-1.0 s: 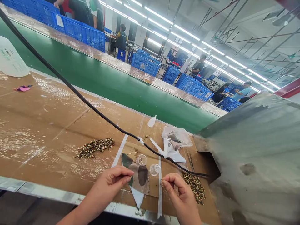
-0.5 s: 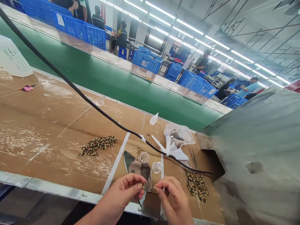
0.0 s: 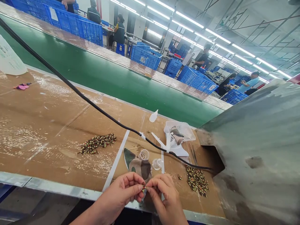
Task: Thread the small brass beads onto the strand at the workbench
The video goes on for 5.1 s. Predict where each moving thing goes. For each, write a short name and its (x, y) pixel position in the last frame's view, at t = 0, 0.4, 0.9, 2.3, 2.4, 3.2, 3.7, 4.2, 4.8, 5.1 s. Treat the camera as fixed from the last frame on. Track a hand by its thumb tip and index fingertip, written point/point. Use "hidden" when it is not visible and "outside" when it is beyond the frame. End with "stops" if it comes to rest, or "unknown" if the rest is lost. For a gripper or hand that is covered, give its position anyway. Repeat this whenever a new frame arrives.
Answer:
small dark brass fitting: (143, 188) (144, 189) (144, 188) (144, 192) (144, 192) (179, 176) hidden hidden hidden hidden
tiny gold bead: hidden hidden hidden hidden hidden hidden hidden (158, 180) (147, 189) (146, 187)
left hand: (146, 186)/(143, 186) (146, 188)/(144, 187) (146, 186)/(143, 186) (146, 190)/(144, 191) (146, 190)/(144, 191) (148, 189)/(147, 190) (149, 189)/(147, 191) (149, 188)/(148, 191) (149, 187)/(148, 196) (149, 185)/(147, 193)
right hand: (150, 187)/(147, 192) (150, 189)/(147, 193) (151, 189)/(147, 189) (150, 195)/(147, 194) (149, 195)/(146, 194) (181, 179)/(182, 179) (168, 178)/(165, 181) (161, 181)/(160, 185) (149, 191)/(147, 196) (150, 190)/(146, 193)

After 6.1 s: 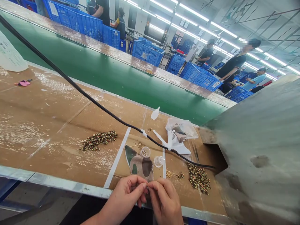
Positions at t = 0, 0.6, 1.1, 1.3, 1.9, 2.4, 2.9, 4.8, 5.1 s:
tiny gold bead: (147, 184) (148, 184) (148, 184) (148, 185) (149, 186) (154, 183) (163, 161) hidden (169, 165)
left hand: (151, 182)/(149, 189) (149, 183)/(148, 191) (149, 183)/(149, 191) (148, 184)/(148, 192) (148, 185)/(150, 193) (148, 185)/(149, 191) (149, 184)/(149, 190) (93, 150)/(99, 153) (96, 151)/(100, 153)
right hand: (153, 189)/(148, 188) (153, 189)/(148, 188) (153, 187)/(148, 190) (152, 189)/(148, 190) (154, 188)/(150, 191) (155, 183)/(153, 186) (168, 162)/(164, 165) unknown

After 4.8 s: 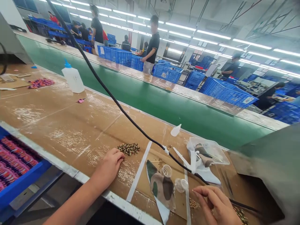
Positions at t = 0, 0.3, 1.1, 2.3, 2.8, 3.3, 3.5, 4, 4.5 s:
small dark brass fitting: hidden hidden (154, 183) (165, 200) (163, 195) (164, 201) (164, 202) (165, 204) (165, 205)
tiny gold bead: hidden (194, 190) (186, 195) hidden hidden hidden hidden hidden hidden
left hand: (122, 158)/(125, 161) (124, 159)/(126, 162) (156, 184)/(152, 182) (167, 202)/(163, 200) (167, 200)/(162, 197) (167, 203)/(162, 200) (167, 203)/(163, 201) (167, 205)/(163, 203) (168, 205)/(165, 204)

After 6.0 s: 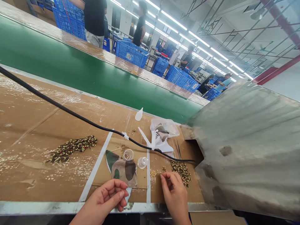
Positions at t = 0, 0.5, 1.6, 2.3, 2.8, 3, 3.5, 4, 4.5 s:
left hand: (128, 190)/(127, 190) (128, 190)/(127, 190) (131, 193)/(131, 194) (131, 195)/(129, 197) (128, 192)/(128, 199) stops
right hand: (163, 176)/(162, 178) (156, 179)/(155, 180) (135, 192)/(133, 199) (132, 196)/(129, 199) stops

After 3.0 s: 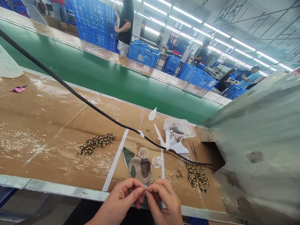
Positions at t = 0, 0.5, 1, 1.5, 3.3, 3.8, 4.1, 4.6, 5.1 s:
tiny gold bead: (145, 189) (144, 191) (145, 190) (145, 190) hidden (162, 176) (161, 172) (161, 161) (160, 159)
left hand: (145, 189)/(146, 194) (147, 191)/(148, 197) (148, 191)/(148, 195) (147, 189)/(147, 195) (105, 162)/(111, 164) (92, 151)/(96, 150) (102, 154)/(106, 152) (110, 159)/(113, 156) (129, 174)/(131, 172)

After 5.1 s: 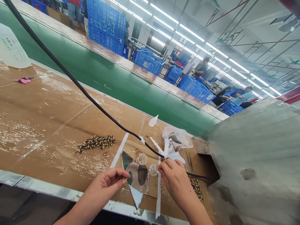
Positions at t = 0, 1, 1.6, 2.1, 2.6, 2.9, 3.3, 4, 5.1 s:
small dark brass fitting: (128, 178) (135, 185) (134, 189) (134, 191) (135, 190) (135, 191) (134, 188) (134, 189) (136, 190)
tiny gold bead: (158, 167) (157, 174) (138, 190) hidden hidden hidden hidden hidden hidden
left hand: (127, 179)/(129, 178) (137, 185)/(134, 183) (136, 190)/(135, 186) (136, 190)/(135, 186) (136, 191)/(135, 188) (138, 191)/(137, 190) (136, 189)/(134, 186) (136, 190)/(134, 187) (139, 190)/(137, 188)
right hand: (161, 167)/(160, 174) (160, 175)/(158, 178) (144, 189)/(140, 193) (142, 190)/(139, 194) (143, 188)/(138, 193) (142, 189)/(138, 196) (140, 189)/(137, 193) (142, 190)/(137, 193) (143, 196)/(138, 192)

